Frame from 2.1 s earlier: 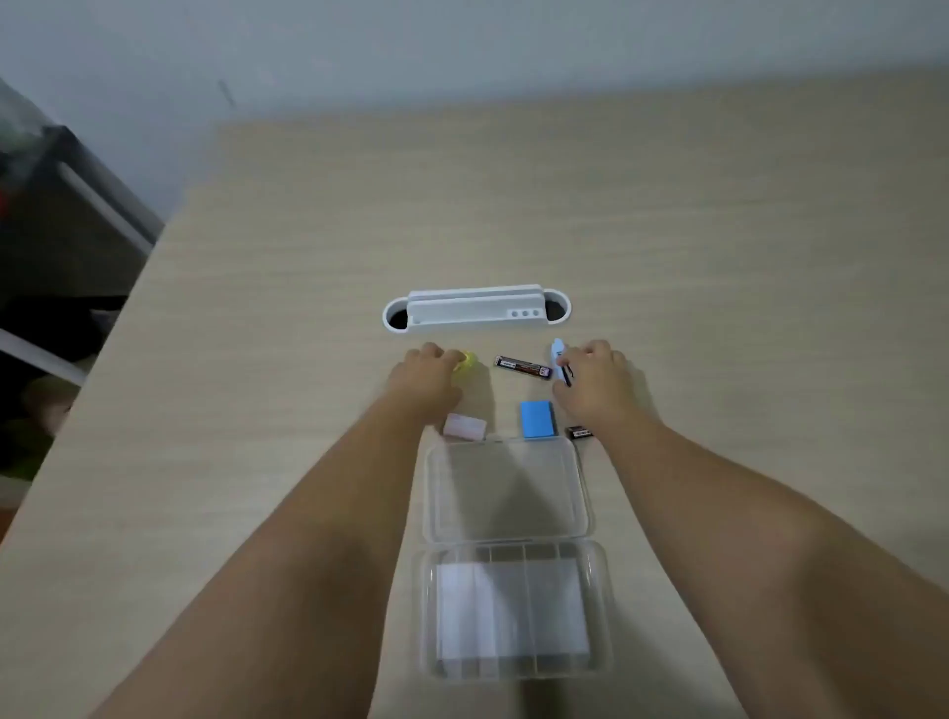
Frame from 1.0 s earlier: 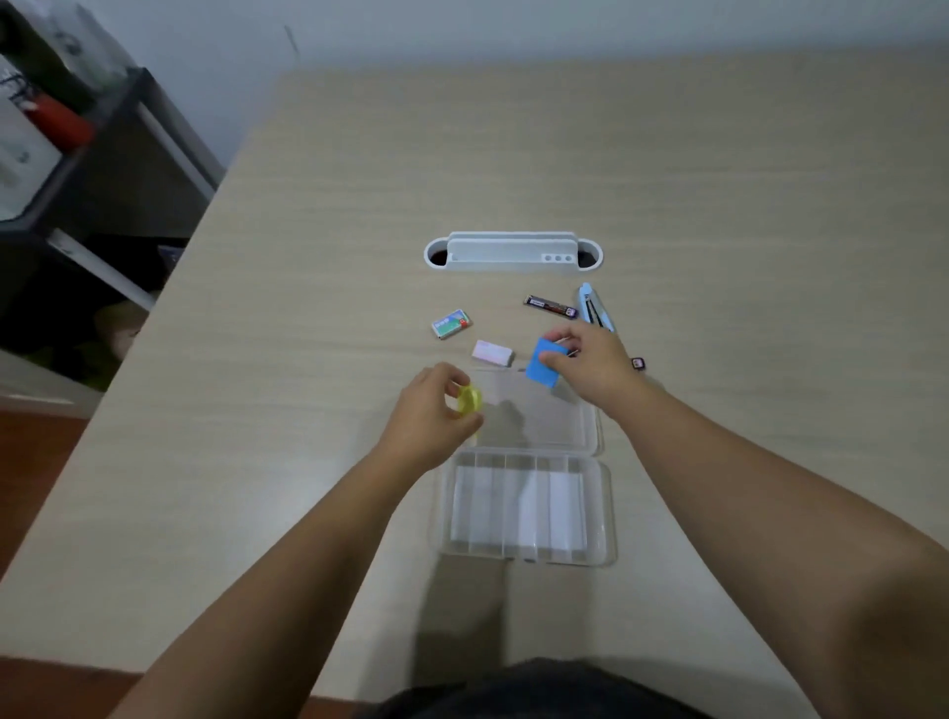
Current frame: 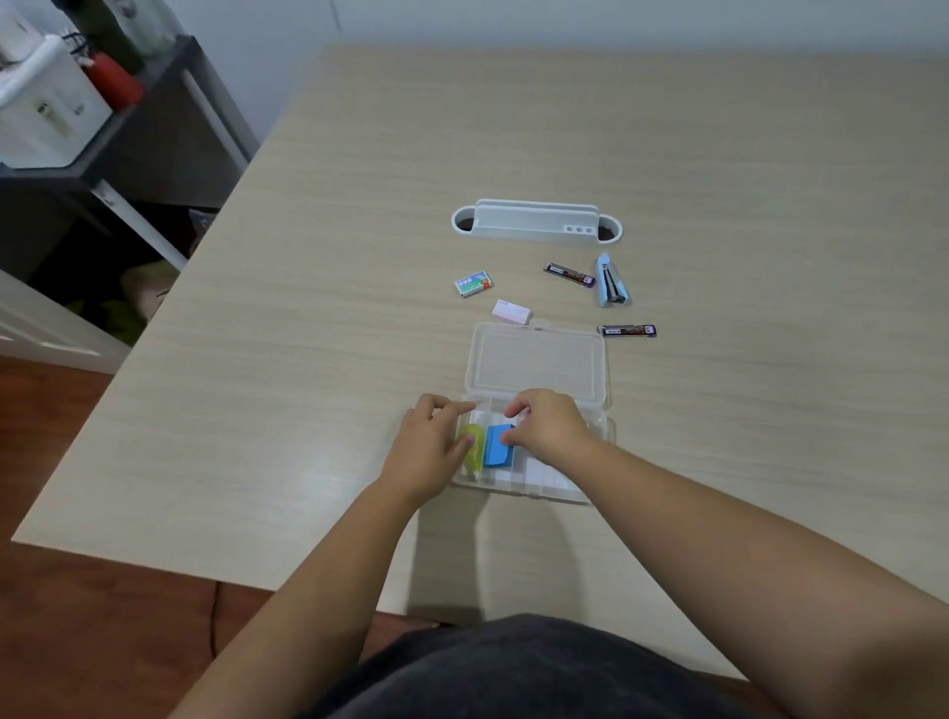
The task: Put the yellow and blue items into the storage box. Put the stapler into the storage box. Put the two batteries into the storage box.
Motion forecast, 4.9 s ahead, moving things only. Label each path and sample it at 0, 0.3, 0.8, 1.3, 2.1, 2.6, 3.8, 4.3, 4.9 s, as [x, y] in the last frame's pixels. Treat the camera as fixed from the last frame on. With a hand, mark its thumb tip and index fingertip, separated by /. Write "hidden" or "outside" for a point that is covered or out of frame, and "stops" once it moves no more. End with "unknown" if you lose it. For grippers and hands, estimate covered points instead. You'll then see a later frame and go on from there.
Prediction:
light blue stapler: [611, 280] [611, 280] [611, 280] [611, 280] [546, 400] [533, 444] stops
left hand: [471, 431]/[473, 401] [513, 374]/[521, 355] [567, 281]/[579, 267] [579, 277]/[590, 252] [542, 426]/[532, 395] [524, 491]/[484, 386] [506, 325]/[503, 295] [560, 282]/[557, 268] [554, 271]/[547, 253]
right hand: [499, 435]/[506, 415] [562, 351]/[559, 341] [605, 297]/[636, 293] [608, 290]/[619, 284] [567, 395]/[543, 375] [554, 420]/[512, 402] [646, 353]/[627, 320] [637, 334]/[634, 325] [643, 316]/[655, 302]

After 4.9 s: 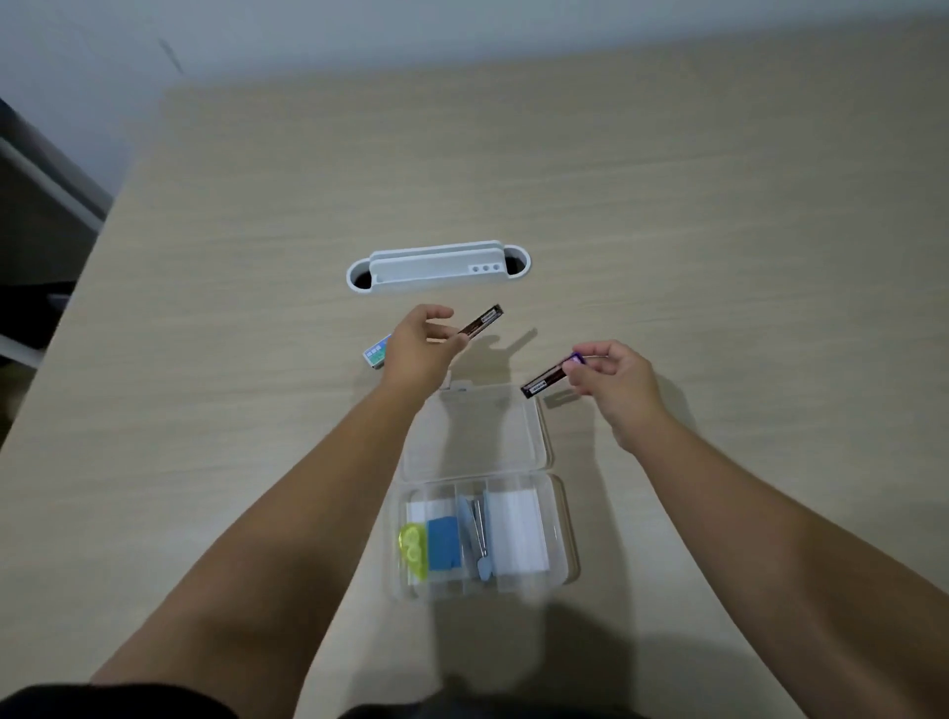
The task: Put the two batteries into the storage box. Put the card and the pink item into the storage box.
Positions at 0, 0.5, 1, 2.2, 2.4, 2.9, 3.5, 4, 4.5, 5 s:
slim black battery-like case: [479, 323] [457, 453] [491, 516] [512, 539] stops
slim black battery-like case: [552, 375] [508, 543] [522, 548] stops
small colorful card pack: [377, 353] [377, 353] [377, 353] [386, 348] [390, 357] [407, 368] [544, 548] [551, 567] stops
pink eraser: [429, 383] [429, 383] [429, 383] [429, 376] [429, 371] [503, 343] [571, 411] [544, 484] [537, 498] [541, 510]
left hand: [463, 335]/[452, 315] [428, 463]/[415, 423] [483, 486]/[490, 447] [385, 370]/[385, 329] [384, 378]/[398, 337] [424, 388]/[409, 348] [551, 568]/[539, 522] [497, 507]/[479, 466] [415, 476]/[383, 449] [391, 466]/[400, 450]
right hand: [567, 368]/[576, 353] [497, 516]/[489, 503] [545, 500]/[532, 487] [435, 384]/[440, 374] [439, 382]/[439, 370] [507, 365]/[511, 312] [573, 417]/[576, 394] [544, 480]/[545, 461] [536, 510]/[529, 455] [554, 476]/[556, 447]

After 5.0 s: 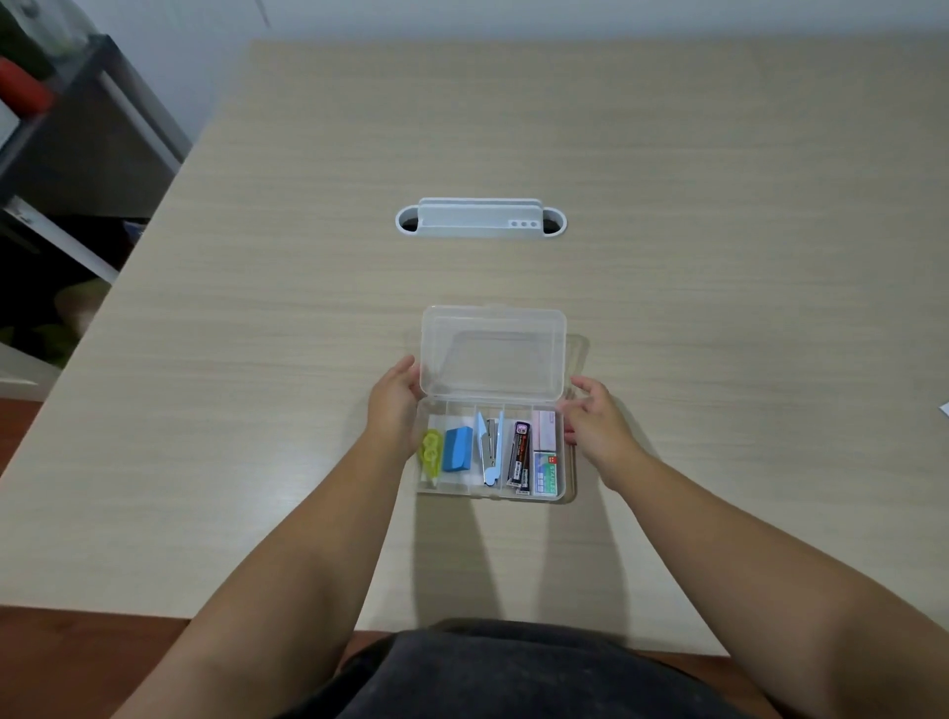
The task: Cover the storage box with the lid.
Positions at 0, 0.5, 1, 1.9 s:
clear storage box with hinged lid: [491, 448] [492, 448] [493, 450] [480, 327]
left hand: [418, 373]/[427, 364] [450, 420]/[450, 415] [464, 489]/[459, 414] [443, 352]/[453, 318]
right hand: [562, 404]/[567, 383] [550, 421]/[549, 395] [544, 451]/[540, 400] [520, 361]/[501, 348]

